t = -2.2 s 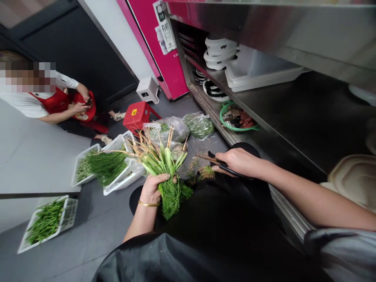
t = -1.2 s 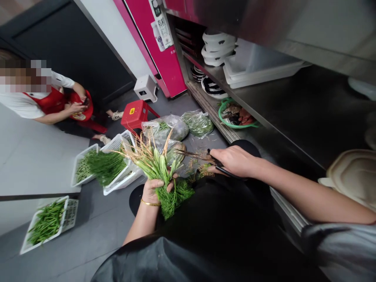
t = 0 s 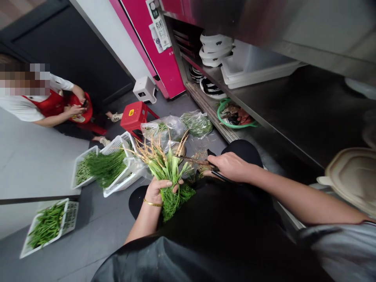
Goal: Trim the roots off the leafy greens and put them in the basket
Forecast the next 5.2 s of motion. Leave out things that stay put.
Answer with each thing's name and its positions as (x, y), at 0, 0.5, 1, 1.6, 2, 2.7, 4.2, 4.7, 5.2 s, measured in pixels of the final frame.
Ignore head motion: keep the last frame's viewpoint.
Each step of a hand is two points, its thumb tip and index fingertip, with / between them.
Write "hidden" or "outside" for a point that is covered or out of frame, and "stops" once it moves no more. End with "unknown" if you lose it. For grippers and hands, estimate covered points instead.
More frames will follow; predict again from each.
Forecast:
bunch of leafy greens: (169, 177) (170, 176) (170, 174) (174, 175) (174, 173) (176, 174) (180, 174) (185, 174) (186, 175)
black-handled scissors: (208, 164) (208, 168) (213, 164) (220, 161) (214, 164) (213, 163) (214, 165) (216, 157) (226, 150)
left hand: (171, 185)/(177, 178) (173, 181)/(178, 175) (173, 180)/(178, 175) (180, 179)/(181, 175) (183, 175)/(181, 175) (184, 175)/(182, 169) (185, 172)/(183, 167) (190, 176)/(187, 173) (192, 177)/(191, 174)
right hand: (203, 174)/(212, 167) (204, 175)/(213, 174) (209, 172)/(218, 170) (216, 165)/(225, 164) (209, 173)/(218, 168) (209, 171)/(220, 161) (215, 171)/(220, 166) (215, 163)/(223, 155) (230, 156)/(235, 146)

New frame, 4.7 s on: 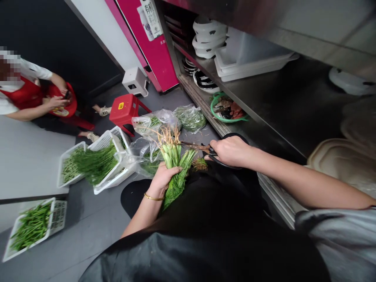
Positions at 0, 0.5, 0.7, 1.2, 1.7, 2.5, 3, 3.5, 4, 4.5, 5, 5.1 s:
bunch of leafy greens: (177, 168) (178, 168) (180, 169) (180, 169) (182, 169) (185, 168) (187, 169) (186, 168) (187, 169) stops
black-handled scissors: (208, 150) (219, 143) (216, 144) (219, 143) (218, 147) (233, 151) (225, 153) (234, 153) (221, 165) (221, 165) (221, 162) (222, 161)
left hand: (183, 169)/(180, 166) (185, 171)/(183, 167) (185, 171)/(184, 167) (186, 172)/(184, 167) (188, 173)/(185, 171) (190, 170)/(188, 165) (193, 171)/(191, 167) (189, 167)/(189, 162) (190, 170)/(189, 165) (193, 172)/(192, 166) stops
right hand: (207, 156)/(215, 148) (222, 148)/(227, 139) (219, 149)/(226, 141) (224, 145)/(231, 140) (223, 147)/(228, 144) (231, 157)/(239, 152) (229, 157)/(236, 152) (230, 158)/(240, 157) (217, 171)/(228, 168) (216, 171)/(226, 168) (216, 168)/(226, 165) (216, 167)/(227, 164)

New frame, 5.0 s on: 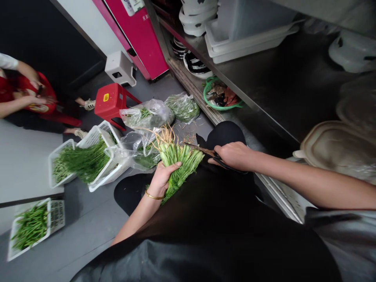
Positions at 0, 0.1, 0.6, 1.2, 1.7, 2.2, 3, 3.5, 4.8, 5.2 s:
black-handled scissors: (213, 154) (213, 153) (223, 148) (217, 149) (212, 150) (212, 151) (215, 149) (220, 153) (222, 164) (215, 163)
left hand: (182, 164)/(180, 158) (184, 165)/(182, 160) (184, 164)/(182, 160) (185, 165)/(183, 160) (185, 165)/(185, 161) (186, 166)/(186, 161) (189, 166)/(188, 161) (185, 162)/(185, 159) stops
right hand: (207, 160)/(219, 156) (207, 159)/(219, 154) (215, 154)/(226, 150) (211, 156)/(222, 151) (209, 158)/(219, 149) (209, 159)/(219, 150) (214, 158)/(223, 147) (219, 161)/(228, 152) (216, 170)/(227, 169) (210, 172)/(221, 170)

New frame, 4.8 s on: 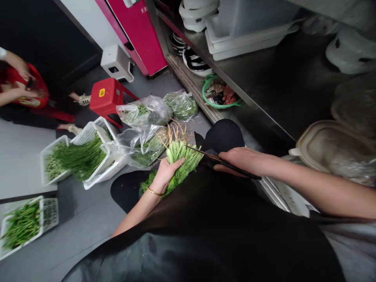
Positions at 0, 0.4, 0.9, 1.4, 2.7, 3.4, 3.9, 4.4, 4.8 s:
black-handled scissors: (220, 161) (213, 160) (209, 164) (210, 158) (222, 159) (220, 153) (226, 142) (191, 130) (196, 119)
right hand: (215, 167)/(225, 166) (209, 168)/(219, 167) (203, 169)/(213, 169) (206, 164)/(216, 160) (216, 162)/(226, 164) (218, 161)/(228, 153) (219, 147)/(227, 148) (186, 144)/(189, 141) (189, 137)/(191, 134)

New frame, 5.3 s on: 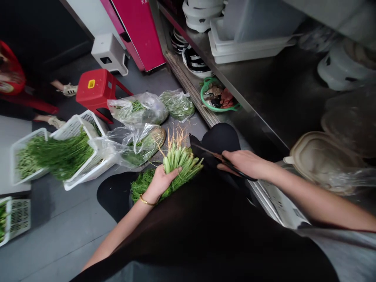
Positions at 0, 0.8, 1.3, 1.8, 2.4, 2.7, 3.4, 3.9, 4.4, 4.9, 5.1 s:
black-handled scissors: (222, 158) (214, 158) (224, 153) (218, 159) (225, 158) (223, 163) (222, 163) (216, 167) (216, 158) (222, 167) (218, 166)
left hand: (182, 169)/(182, 166) (181, 168)/(183, 166) (179, 167)/(180, 162) (177, 168)/(178, 162) (179, 171)/(178, 160) (179, 173)/(179, 164) (183, 170)/(182, 172) (178, 166)/(179, 169) (183, 170)/(184, 173) (182, 167)/(178, 175) (182, 169)/(179, 176)
right hand: (218, 165)/(227, 163) (212, 166)/(219, 160) (218, 159)/(226, 162) (215, 167)/(223, 164) (220, 165)/(228, 164) (218, 172)/(226, 167) (218, 171)/(228, 166) (211, 173)/(220, 170) (213, 166)/(221, 160) (214, 174)/(225, 172) (211, 173)/(222, 170)

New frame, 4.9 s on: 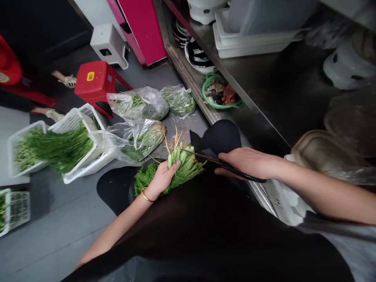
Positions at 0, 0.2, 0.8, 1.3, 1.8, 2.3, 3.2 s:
black-handled scissors: (222, 163) (218, 162) (218, 164) (217, 161) (217, 161) (215, 163) (213, 165)
left hand: (182, 162)/(178, 171) (182, 164)/(179, 172) (184, 167)/(185, 169) (182, 165)/(178, 175) (185, 168)/(185, 169) (185, 171)/(186, 170) (185, 169)/(184, 173)
right hand: (214, 170)/(225, 168) (211, 169)/(222, 166) (210, 171)/(222, 169) (214, 169)/(223, 162) (218, 165)/(223, 160) (214, 172)/(221, 161) (218, 168)/(221, 165)

